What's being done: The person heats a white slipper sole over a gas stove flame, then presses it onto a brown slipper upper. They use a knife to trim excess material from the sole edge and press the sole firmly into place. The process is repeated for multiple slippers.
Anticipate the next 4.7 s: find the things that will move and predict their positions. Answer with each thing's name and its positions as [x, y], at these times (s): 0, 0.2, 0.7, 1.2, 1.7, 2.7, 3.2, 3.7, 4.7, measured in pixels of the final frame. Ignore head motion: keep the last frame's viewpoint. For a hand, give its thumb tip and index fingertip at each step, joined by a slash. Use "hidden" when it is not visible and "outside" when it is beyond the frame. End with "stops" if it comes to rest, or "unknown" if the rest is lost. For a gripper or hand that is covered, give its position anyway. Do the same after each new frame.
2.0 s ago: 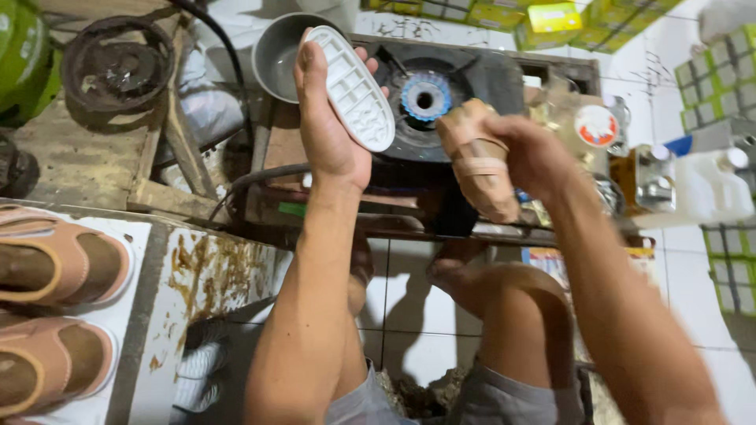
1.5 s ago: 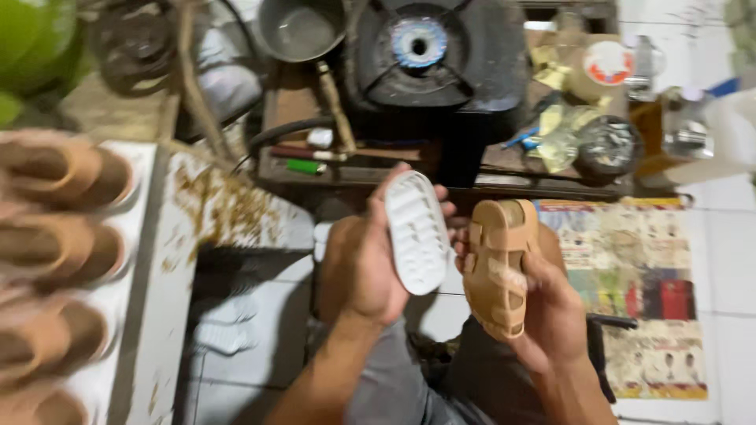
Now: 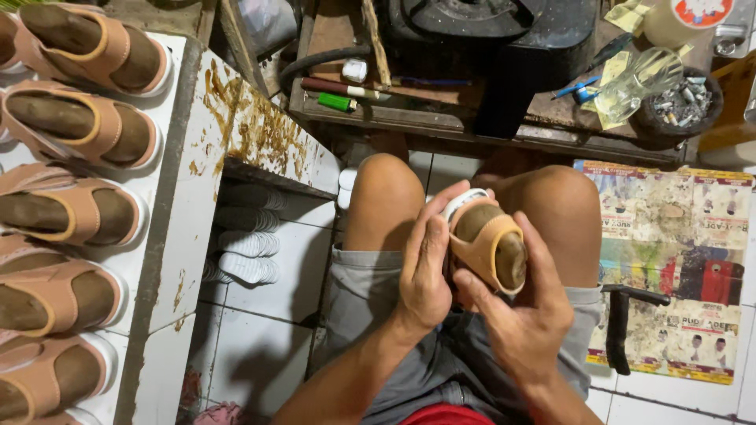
white slipper sole: [463, 203] [472, 222] [471, 245] [468, 251] [466, 254] [467, 263] [473, 267] [476, 297] [484, 342]
tan slipper upper on a shoe last: [487, 244] [493, 270] [490, 295] [492, 300] [487, 303] [493, 310] [501, 310] [513, 331] [494, 400]
left hand: [432, 218]/[464, 187] [439, 237]/[474, 203] [432, 264]/[472, 231] [435, 270]/[472, 233] [429, 273]/[469, 240] [431, 282]/[474, 251] [441, 291]/[476, 257] [430, 265]/[452, 232] [453, 343]/[488, 343]
right hand: [462, 277]/[523, 220] [456, 299]/[526, 244] [448, 320]/[525, 271] [449, 322]/[525, 273] [445, 329]/[517, 274] [451, 338]/[523, 281] [460, 339]/[528, 281] [491, 357]/[533, 302] [509, 399]/[528, 350]

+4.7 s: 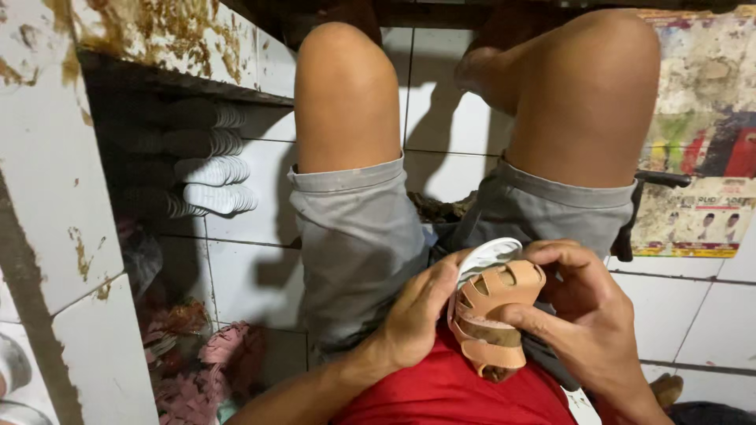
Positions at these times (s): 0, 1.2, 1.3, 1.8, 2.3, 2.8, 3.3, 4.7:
white slipper sole: [482, 257] [480, 267] [475, 269] [498, 226] [503, 200] [500, 197] [518, 94] [526, 196]
tan slipper upper on a shoe last: [494, 316] [483, 319] [482, 317] [456, 239] [457, 212] [455, 209] [545, 8] [476, 200]
left hand: [447, 263]/[486, 255] [440, 278]/[472, 269] [469, 320]/[473, 274] [459, 220]/[455, 165] [459, 199]/[449, 147] [456, 183]/[450, 138] [541, 131]/outside [425, 165]/[465, 92]
right hand: [510, 314]/[532, 262] [489, 315]/[522, 262] [486, 312]/[528, 251] [522, 289]/[532, 218] [517, 264]/[532, 174] [519, 267]/[550, 177] [489, 203]/[553, 131] [470, 272]/[487, 193]

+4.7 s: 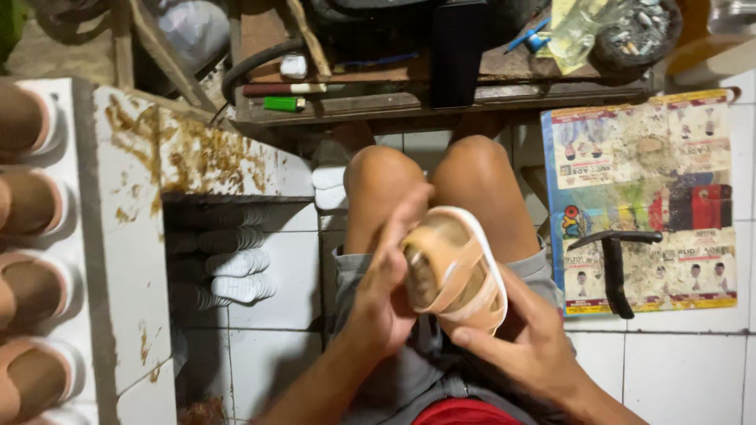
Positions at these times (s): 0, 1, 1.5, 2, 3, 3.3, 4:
white slipper sole: [490, 266] [484, 276] [474, 243] [504, 268] [485, 272] [482, 265] [485, 261]
tan slipper upper on a shoe last: [452, 272] [457, 306] [477, 281] [530, 310] [451, 277] [451, 269] [448, 264]
black cobbler's hammer: [613, 266] [613, 266] [613, 266] [613, 266] [609, 282] [592, 267] [600, 309]
left hand: [398, 252]/[429, 194] [476, 315]/[466, 259] [522, 326]/[466, 233] [488, 274]/[502, 258] [448, 271]/[464, 227] [471, 269]/[468, 233] [438, 242]/[457, 213]
right hand: [461, 335]/[469, 264] [507, 292]/[504, 262] [491, 348]/[516, 247] [553, 358]/[547, 244] [599, 260]/[549, 253] [525, 273]/[504, 249] [552, 314]/[522, 297]

